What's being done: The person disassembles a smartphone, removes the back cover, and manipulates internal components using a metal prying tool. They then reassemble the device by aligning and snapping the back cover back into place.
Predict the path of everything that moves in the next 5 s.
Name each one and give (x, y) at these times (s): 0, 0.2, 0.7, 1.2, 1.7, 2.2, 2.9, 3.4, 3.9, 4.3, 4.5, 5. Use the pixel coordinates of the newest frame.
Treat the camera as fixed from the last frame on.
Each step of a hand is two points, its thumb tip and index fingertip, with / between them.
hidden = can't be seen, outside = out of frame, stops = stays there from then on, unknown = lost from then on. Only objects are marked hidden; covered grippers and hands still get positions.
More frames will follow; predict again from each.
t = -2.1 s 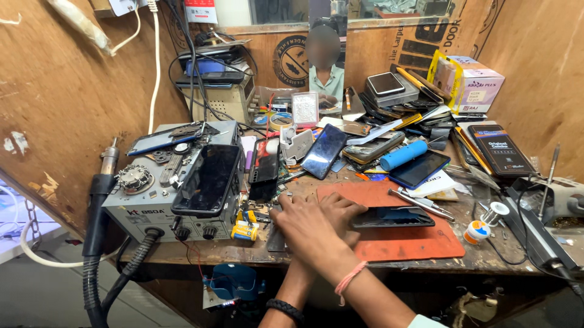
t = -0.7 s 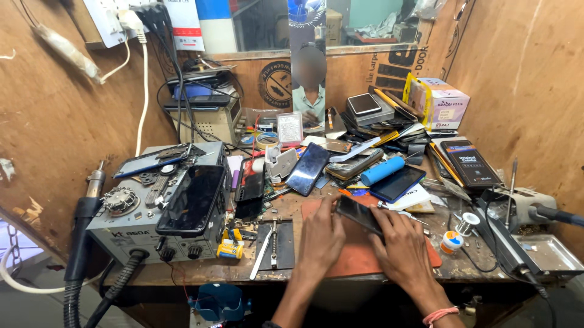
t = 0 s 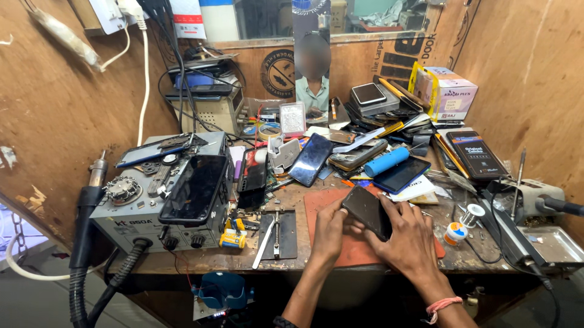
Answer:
black smartphone under repair: (367, 211) (367, 211) (367, 211) (368, 213) (365, 213) (366, 214) (362, 216) (357, 228) (358, 229) (371, 230) stops
large black phone in a case: (195, 189) (195, 189) (195, 189) (195, 189) (197, 185) (184, 165) (206, 183) stops
left hand: (342, 209)/(359, 198) (344, 209)/(359, 199) (342, 207)/(356, 202) (343, 206)/(334, 189) (207, 227)/(199, 209) (166, 194)/(154, 184) (209, 221)/(191, 207) (212, 201)/(195, 201) (273, 206)/(255, 192) (381, 176)/(381, 163) (383, 175)/(374, 160) (373, 169)/(363, 168)
right hand: (368, 233)/(383, 194) (368, 232)/(384, 190) (369, 233)/(381, 189) (361, 232)/(381, 198) (359, 230)/(381, 200) (358, 231)/(380, 201) (358, 235)/(375, 199) (350, 245)/(367, 213) (352, 244)/(367, 213) (354, 241)/(371, 212) stops

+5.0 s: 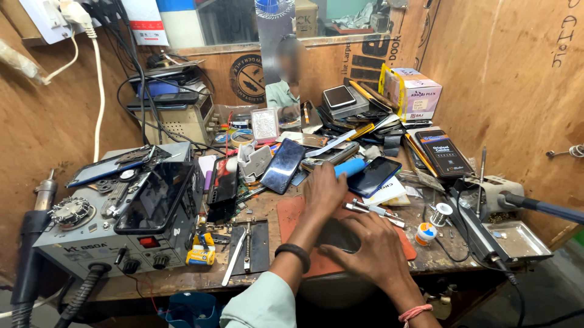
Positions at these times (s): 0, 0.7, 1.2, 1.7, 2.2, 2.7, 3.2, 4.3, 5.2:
black smartphone under repair: (339, 236) (316, 221) (319, 222) (318, 221) (337, 223) (343, 220) (331, 242) (337, 246) (324, 248)
light blue cylinder: (347, 169) (341, 180) stops
blue-edged phone with dark screen: (374, 177) hidden hidden (357, 181) (358, 191) (359, 204) stops
small thin metal prying blade: hidden hidden hidden hidden hidden (322, 195) hidden (330, 241) (317, 246)
left hand: (342, 175)/(333, 173) (397, 177)/(398, 172) (399, 179)/(400, 171) (400, 174)/(399, 164) (403, 135)/(393, 138) (311, 189)/(311, 193) (320, 226)/(319, 220) (327, 247)/(321, 225) (315, 250)/(317, 238)
right hand: (323, 251)/(341, 221) (334, 248)/(345, 219) (336, 250)/(346, 224) (342, 246)/(352, 227) (345, 239)/(351, 219) (344, 233)/(351, 215) (334, 232)/(335, 215) (337, 228)/(342, 226) (326, 243)/(327, 239)

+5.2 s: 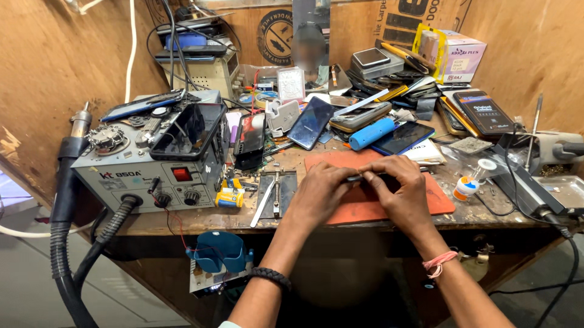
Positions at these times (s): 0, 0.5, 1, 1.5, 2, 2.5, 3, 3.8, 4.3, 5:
black smartphone under repair: (363, 180) (362, 179) (361, 179) (360, 179) (358, 179) (355, 180) (360, 183) (367, 178) (368, 169) (372, 165)
small thin metal prying blade: (357, 177) (354, 177) (353, 178) (353, 177) (352, 177) (349, 177) (352, 179) (364, 153) hidden hidden
left hand: (354, 184)/(355, 173) (354, 184)/(356, 172) (354, 185)/(356, 172) (353, 184)/(356, 172) (353, 185)/(356, 173) (351, 184)/(356, 171) (350, 187)/(358, 174) (343, 187)/(355, 172) (340, 178)/(356, 159) (330, 162)/(328, 159)
right hand: (367, 174)/(368, 170) (364, 176)/(362, 169) (364, 177)/(363, 169) (364, 177)/(362, 170) (364, 177)/(362, 170) (365, 182)/(360, 172) (366, 179)/(360, 173) (369, 151)/(363, 148) (362, 191)/(367, 153) (362, 182)/(389, 151)

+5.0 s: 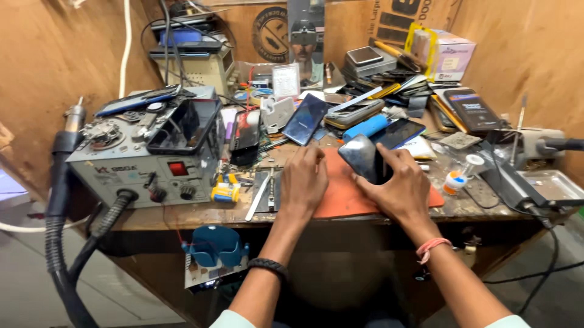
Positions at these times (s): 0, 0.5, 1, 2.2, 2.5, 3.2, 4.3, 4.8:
left hand: (323, 156)/(321, 154) (340, 151)/(347, 155) (338, 153)/(344, 160) stops

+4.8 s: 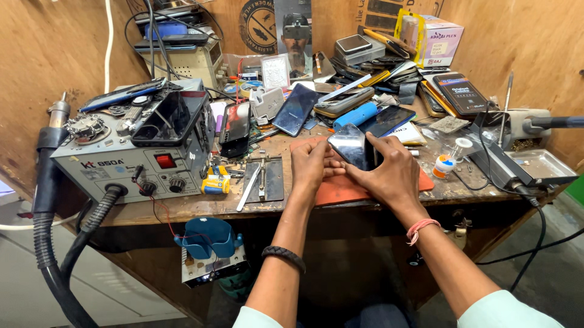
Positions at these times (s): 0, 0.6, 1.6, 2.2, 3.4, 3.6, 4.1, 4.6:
left hand: (325, 141)/(331, 154) (330, 140)/(332, 155) (323, 139)/(327, 154) (337, 145)/(330, 140) (338, 151)/(332, 144) (332, 148)/(333, 146) (335, 144)/(336, 155) (335, 146)/(336, 159)

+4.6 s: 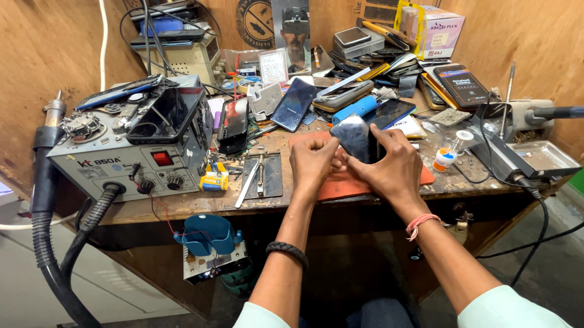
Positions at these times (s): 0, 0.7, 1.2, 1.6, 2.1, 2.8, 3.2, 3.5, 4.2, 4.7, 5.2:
black smartphone under repair: (356, 139) (353, 142) (352, 144) (353, 144) (353, 144) (352, 145) (351, 145) (352, 141) (354, 166) (347, 166) (334, 165)
left hand: (335, 141)/(336, 155) (330, 138)/(317, 136) (330, 138)/(311, 141) (330, 135)/(311, 141) (330, 135)/(312, 140) (329, 136)/(315, 140) (323, 139)/(309, 140) (319, 137)/(324, 142) (319, 167)/(329, 152) (323, 166)/(324, 158) (320, 167)/(322, 157)
right hand: (347, 156)/(373, 126) (343, 160)/(367, 127) (343, 163)/(365, 128) (341, 161)/(364, 130) (340, 162)/(363, 133) (341, 164)/(362, 133) (341, 163)/(364, 133) (344, 161)/(367, 130) (361, 145)/(352, 141) (336, 144)/(346, 139) (337, 144)/(342, 139)

